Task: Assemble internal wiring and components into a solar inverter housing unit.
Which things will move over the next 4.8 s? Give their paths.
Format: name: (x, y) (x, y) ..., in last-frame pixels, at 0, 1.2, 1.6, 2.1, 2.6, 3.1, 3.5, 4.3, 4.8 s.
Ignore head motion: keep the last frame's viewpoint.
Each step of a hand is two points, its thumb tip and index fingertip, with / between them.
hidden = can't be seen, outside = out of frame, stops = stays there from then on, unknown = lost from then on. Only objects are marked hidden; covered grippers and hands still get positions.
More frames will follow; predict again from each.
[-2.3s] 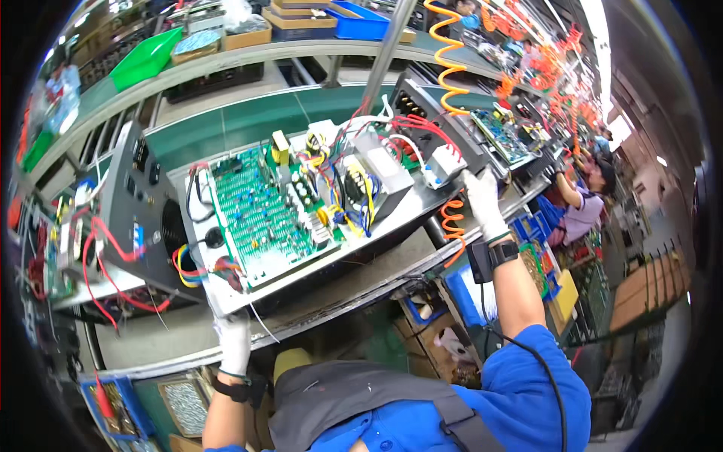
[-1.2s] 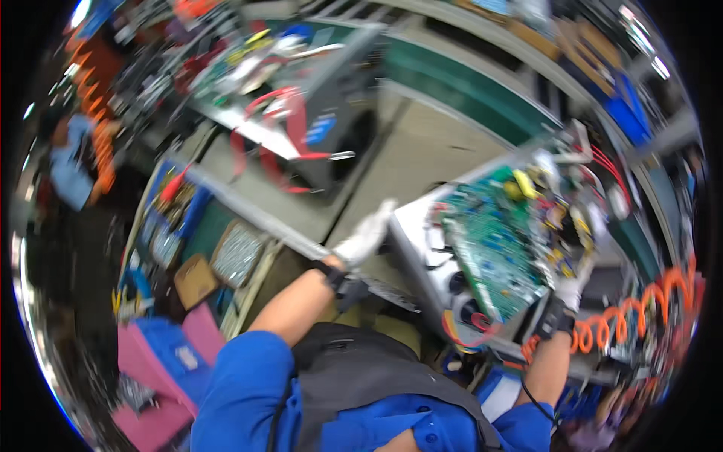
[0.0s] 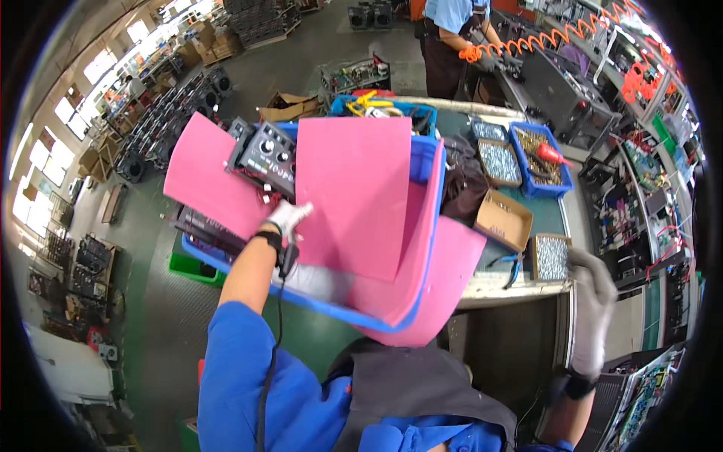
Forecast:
pink foam sheet: (352, 194) (385, 215) (395, 232) (403, 237) (407, 233) (433, 268) stops
dark gray MIG400I control panel with knobs: (271, 158) (271, 158) (290, 167) (323, 167) (326, 34) hidden hidden hidden hidden
left hand: (309, 201)/(303, 204) (378, 253)/(372, 238) (268, 146)/(253, 143) (322, 140)/(318, 136) (282, 47)/(283, 1) unknown
right hand: (582, 275)/(576, 255) (379, 197)/(392, 146) (426, 190)/(438, 147) (421, 258)/(444, 205) (433, 221)/(468, 182) (675, 316)/(668, 277) unknown

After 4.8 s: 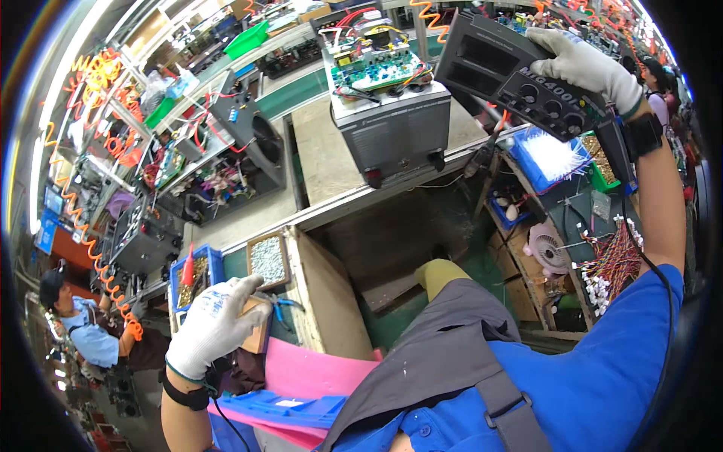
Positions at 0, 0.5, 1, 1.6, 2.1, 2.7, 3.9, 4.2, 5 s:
dark gray MIG400I control panel with knobs: (520, 79) (418, 17) (384, 78) (391, 111) stops
bundle of red twisted wires with white connectors: hidden hidden (394, 39) (394, 39) (381, 57) (396, 46) (363, 53) (361, 61) (359, 60)
left hand: (267, 311)/(258, 280) (400, 120)/(399, 95) (333, 96)/(350, 98) (343, 108)/(350, 122) (366, 84)/(369, 101) (400, 59)/(412, 72) (355, 69)/(364, 67) (349, 83)/(358, 78) (342, 74)/(352, 79)
right hand: (532, 63)/(517, 32) (459, 29)/(449, 11) (393, 72)/(392, 72) (392, 103)/(385, 105) (415, 77)/(420, 87) (427, 22)/(422, 32) (416, 76)/(407, 72) (420, 79)/(414, 76) (418, 81)/(412, 79)

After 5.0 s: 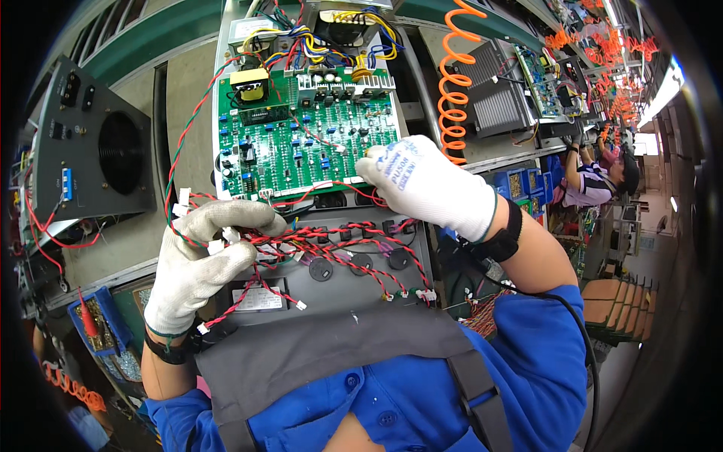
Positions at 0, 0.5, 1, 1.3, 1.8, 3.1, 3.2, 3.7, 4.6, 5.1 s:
bundle of red twisted wires with white connectors: (294, 240) (309, 244) (334, 204) (371, 180) (346, 241) (308, 232) (308, 232) (310, 236) (322, 258) (292, 250)
left hand: (250, 253)/(263, 217) (267, 236)/(264, 162) (317, 247)/(290, 129) (354, 217)/(332, 141) (309, 171)/(314, 120) (249, 218)/(265, 198) (246, 218)/(262, 200) (238, 213)/(261, 197) (254, 203)/(271, 188) (297, 184)/(296, 150)
right hand: (379, 180)/(372, 174) (341, 231)/(337, 194) (377, 164)/(373, 174) (408, 163)/(406, 169) (439, 126)/(405, 99) (396, 118)/(410, 120) (397, 120)/(411, 122) (393, 121)/(407, 123) (425, 222)/(402, 192) (317, 190)/(323, 200)

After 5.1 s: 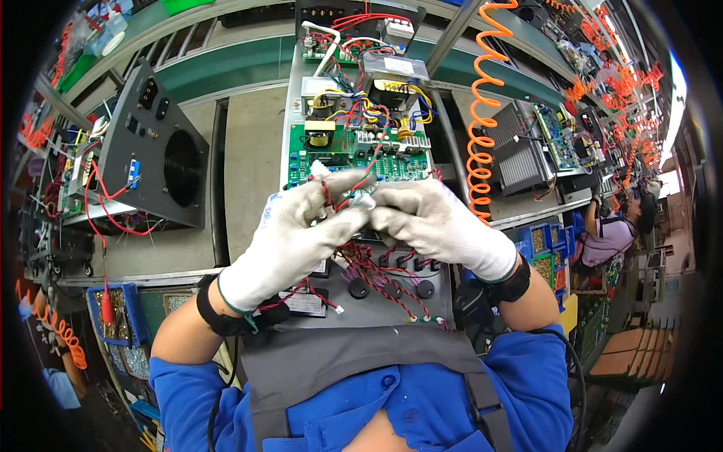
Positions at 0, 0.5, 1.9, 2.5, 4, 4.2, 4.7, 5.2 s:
bundle of red twisted wires with white connectors: (356, 243) (357, 245) (332, 267) (329, 257) (349, 250) stops
left hand: (357, 208)/(356, 186) (352, 195)/(352, 192) (293, 248)/(306, 251) (296, 241)/(301, 200) (332, 206)/(337, 206) (325, 213)/(332, 214) (319, 213)/(328, 216) (307, 235)/(316, 221)
right hand: (371, 214)/(373, 224) (386, 206)/(386, 194) (407, 225)/(410, 215) (387, 240)/(374, 215) (401, 211)/(404, 205) (395, 217)/(400, 211) (394, 216)/(393, 208) (387, 215)/(386, 197)

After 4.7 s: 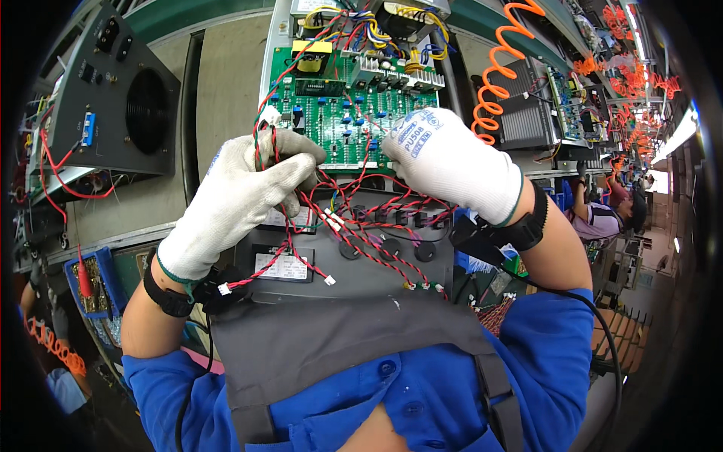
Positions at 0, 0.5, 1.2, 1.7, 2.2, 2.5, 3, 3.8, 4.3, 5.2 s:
bundle of red twisted wires with white connectors: (339, 209) (341, 209) (431, 233) (395, 211) (367, 204) (413, 229) (479, 271) (439, 235) (408, 196) (397, 223)
left hand: (306, 156)/(318, 159) (292, 188)/(303, 167) (133, 131)/(182, 131) (82, 99)/(128, 46) (61, 194)/(73, 161) (45, 123)/(80, 72) (614, 128)/(564, 67) (461, 91)/(457, 67) (430, 266)/(432, 262) (379, 132)/(387, 106)
right hand: (397, 162)/(396, 152) (394, 163)/(392, 140) (584, 184)/(561, 178) (550, 192)/(535, 178) (430, 308)/(415, 272) (472, 327)/(468, 310) (622, 145)/(622, 127) (467, 277)/(459, 289) (495, 251)/(480, 226) (382, 176)/(350, 169)

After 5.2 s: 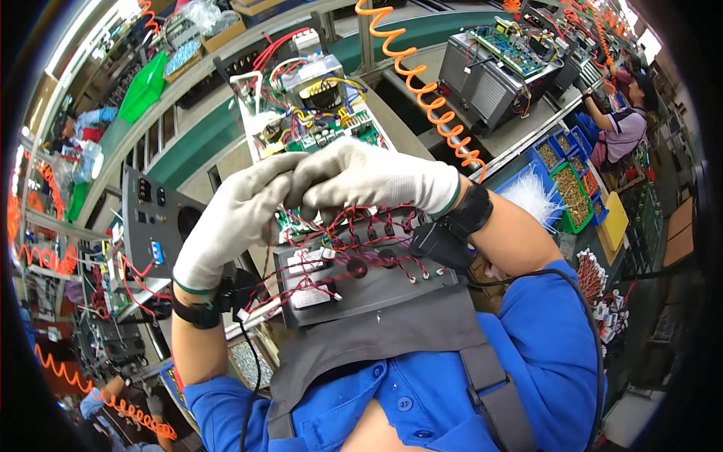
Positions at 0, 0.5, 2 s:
bundle of red twisted wires with white connectors: (345, 226) (341, 229) (308, 234)
left hand: (289, 181)/(305, 164) (254, 178)/(260, 166) (191, 223)/(199, 196)
right hand: (311, 202)/(297, 208) (366, 273)/(351, 261) (243, 158)/(220, 166)

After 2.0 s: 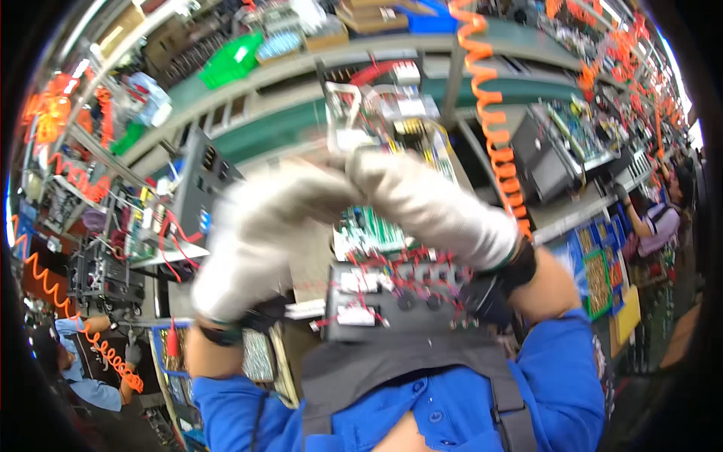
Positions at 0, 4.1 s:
bundle of red twisted wires with white connectors: (401, 266) (425, 261)
left hand: (283, 218)/(306, 197) (188, 92)/(201, 72)

